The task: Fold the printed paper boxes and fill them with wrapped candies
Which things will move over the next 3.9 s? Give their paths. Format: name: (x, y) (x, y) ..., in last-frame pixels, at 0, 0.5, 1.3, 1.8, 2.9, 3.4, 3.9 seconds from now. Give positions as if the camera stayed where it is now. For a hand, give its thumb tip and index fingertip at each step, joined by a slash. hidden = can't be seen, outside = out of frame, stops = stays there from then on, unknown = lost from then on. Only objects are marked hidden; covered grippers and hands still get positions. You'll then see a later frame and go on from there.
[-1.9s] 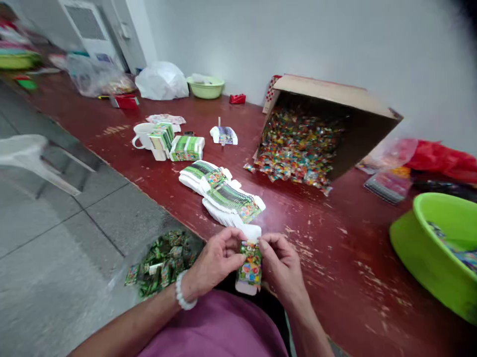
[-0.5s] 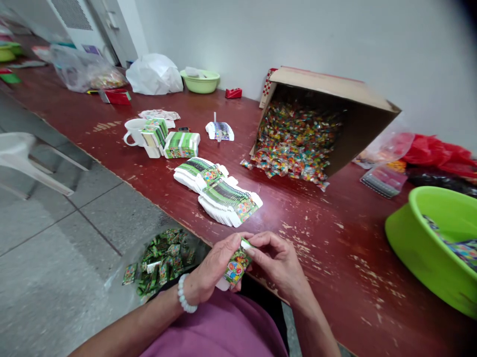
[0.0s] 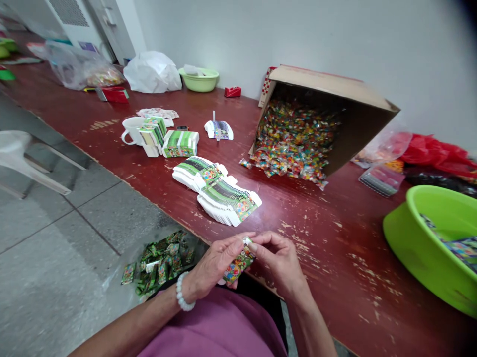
green printed paper box: (238, 265) (237, 268) (233, 262) (231, 263) hidden hidden (197, 245)
right hand: (251, 245)/(252, 250) (249, 250)/(249, 259) (246, 251)/(244, 248) (243, 249)/(241, 249) (307, 196)/(305, 193) (280, 168)/(282, 160) (292, 185)/(293, 185)

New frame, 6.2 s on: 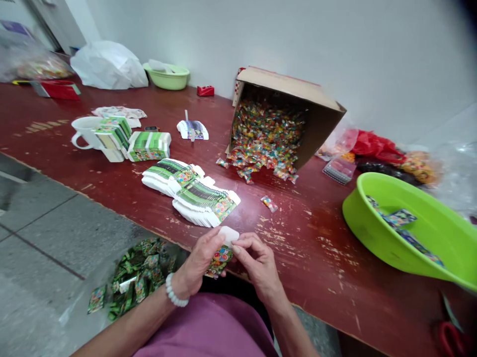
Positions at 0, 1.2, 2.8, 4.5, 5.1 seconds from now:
green printed paper box: (218, 203) (218, 203) (222, 210) (203, 272) (210, 277)
left hand: (229, 234)/(236, 237) (231, 238)/(242, 238) (157, 219)/(160, 208) unknown
right hand: (234, 248)/(233, 252) (228, 253)/(226, 255) (236, 205)/(243, 203) (216, 264)/(211, 255) (220, 283)/(221, 278)

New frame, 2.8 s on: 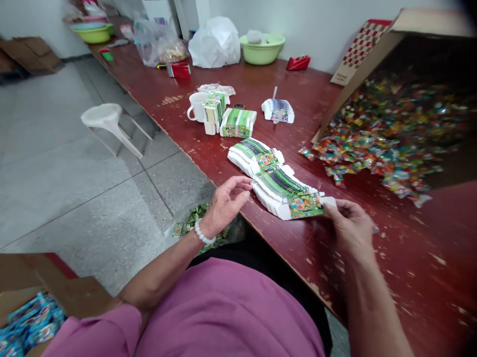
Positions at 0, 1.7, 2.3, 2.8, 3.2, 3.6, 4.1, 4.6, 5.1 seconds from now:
green printed paper box: (306, 204) (304, 268) (303, 272) (306, 259) (316, 249) (318, 254) (313, 270) (304, 269) (309, 272)
right hand: (328, 205)/(333, 204) (308, 263)/(306, 252) (303, 281)/(309, 279) (307, 270)/(305, 261) (326, 247)/(316, 246) (329, 250)/(322, 238) (325, 250)/(324, 238) (327, 259)/(320, 262) (325, 252)/(323, 259)

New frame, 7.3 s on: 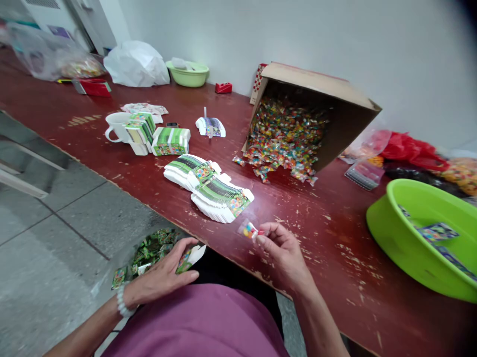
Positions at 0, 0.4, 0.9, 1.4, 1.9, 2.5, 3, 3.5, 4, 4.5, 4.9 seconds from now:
green printed paper box: (188, 260) (214, 264) (216, 260) (219, 265) (220, 266) (220, 262) (219, 263) (217, 263) (221, 266) stops
wrapped colorful candy: (250, 231) (230, 262) (240, 250) hidden hidden hidden hidden hidden hidden hidden hidden
left hand: (197, 273)/(203, 246) (227, 275)/(231, 274) (228, 279)/(230, 249) (233, 286)/(230, 255) (227, 244)/(234, 246) (219, 236)/(229, 237) (228, 242)/(234, 245) (221, 240)/(231, 240) (228, 242)/(237, 247) (225, 246)/(231, 258) (228, 249)/(232, 261)
right hand: (258, 236)/(260, 230) (239, 257)/(230, 259) (253, 245)/(245, 242) (233, 252)/(227, 241) (238, 250)/(239, 246) (235, 255)/(232, 252) (233, 253)/(241, 235) (234, 256)/(230, 256) (230, 254)/(231, 253) (229, 253)/(229, 258) (233, 251)/(232, 260)

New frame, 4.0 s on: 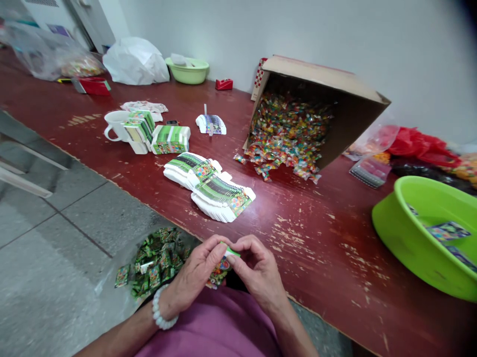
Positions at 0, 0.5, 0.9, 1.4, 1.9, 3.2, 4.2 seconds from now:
green printed paper box: (221, 268) (220, 269) (221, 272) (218, 274) (215, 269) (143, 246) hidden
green printed paper box: (233, 200) (233, 200) (233, 200) (233, 200) (233, 200) (233, 200) (220, 239)
left hand: (228, 243)/(237, 247) (225, 247)/(231, 259) (228, 250)/(232, 262) (226, 248)/(230, 262) (220, 245)/(227, 251) (150, 241)/(159, 241) (190, 226)/(214, 230)
right hand: (230, 255)/(232, 254) (229, 254)/(229, 259) (233, 252)/(232, 261) (228, 256)/(227, 265) (221, 262)/(221, 248) (226, 224)/(237, 200) (239, 218)/(241, 216)

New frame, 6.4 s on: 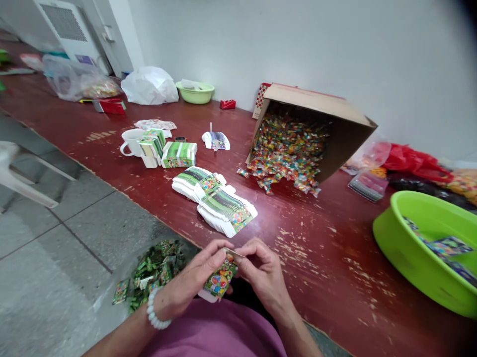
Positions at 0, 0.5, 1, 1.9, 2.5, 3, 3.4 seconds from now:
left hand: (226, 252)/(232, 246) (232, 248)/(242, 247) (232, 251)/(240, 246) (230, 250)/(240, 245) (226, 247)/(238, 244) (229, 253)/(239, 244) (227, 254)/(240, 247)

